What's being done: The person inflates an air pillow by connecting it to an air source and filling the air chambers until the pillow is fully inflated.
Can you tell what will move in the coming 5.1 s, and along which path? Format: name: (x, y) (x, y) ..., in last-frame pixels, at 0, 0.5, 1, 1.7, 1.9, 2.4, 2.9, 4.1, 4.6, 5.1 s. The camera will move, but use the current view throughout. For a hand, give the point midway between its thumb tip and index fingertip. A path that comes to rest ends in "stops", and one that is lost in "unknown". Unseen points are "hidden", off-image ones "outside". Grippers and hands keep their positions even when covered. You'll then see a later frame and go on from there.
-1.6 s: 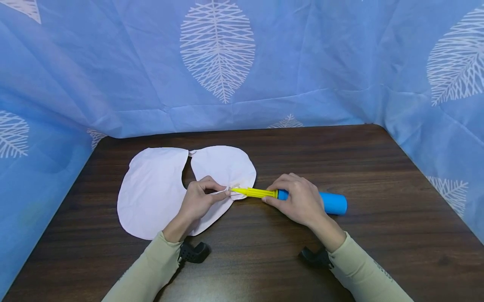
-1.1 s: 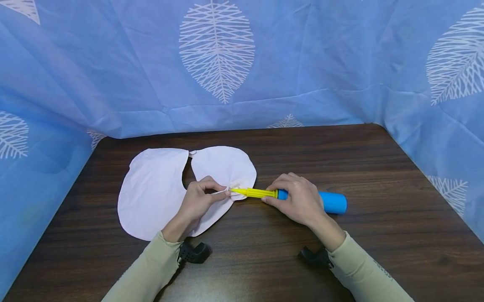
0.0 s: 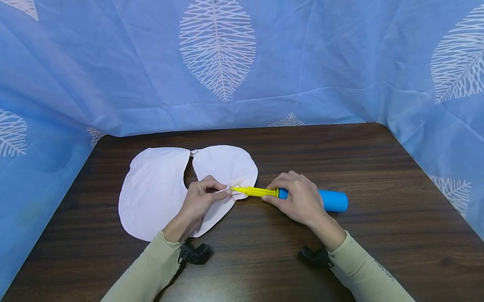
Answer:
blue and yellow hand air pump: (288, 195) (288, 195) (289, 195) (288, 195) (289, 195) (289, 195) (290, 195) (293, 189) (299, 189) (309, 185)
right hand: (271, 194) (270, 195) (272, 195) (272, 195) (272, 195) (272, 196) (274, 197) (298, 189) (305, 188) (319, 185)

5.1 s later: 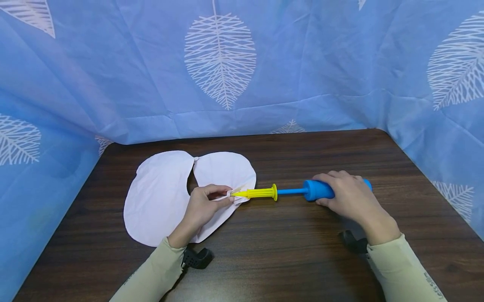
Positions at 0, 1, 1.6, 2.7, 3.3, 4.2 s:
blue and yellow hand air pump: (310, 190) (317, 190) (301, 191) (290, 195) (290, 194) (312, 191)
right hand: (320, 190) (329, 189) (311, 190) (291, 194) (293, 195) (328, 191)

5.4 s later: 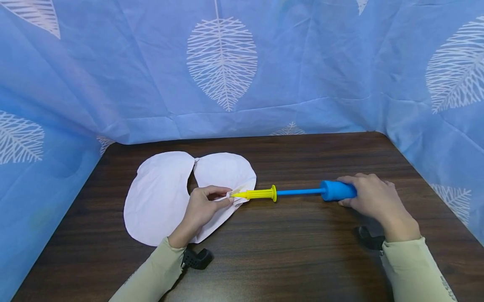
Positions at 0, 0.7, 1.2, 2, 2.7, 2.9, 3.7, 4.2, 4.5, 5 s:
blue and yellow hand air pump: (324, 190) (306, 192) (292, 194) (288, 195) (307, 192) (312, 192) (321, 191) (325, 190) (324, 189) (314, 191)
right hand: (343, 191) (322, 192) (308, 194) (301, 195) (327, 191) (334, 190) (345, 189) (351, 188) (349, 188) (336, 190)

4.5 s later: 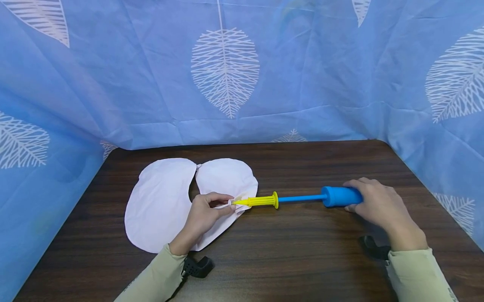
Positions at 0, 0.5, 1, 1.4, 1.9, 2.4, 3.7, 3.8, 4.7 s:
blue and yellow hand air pump: (326, 196) (316, 198) (298, 200) (290, 202) (290, 203) (297, 201) (326, 197) (327, 196) (319, 199)
right hand: (350, 196) (337, 196) (316, 198) (304, 202) (303, 203) (315, 200) (351, 196) (352, 196) (341, 198)

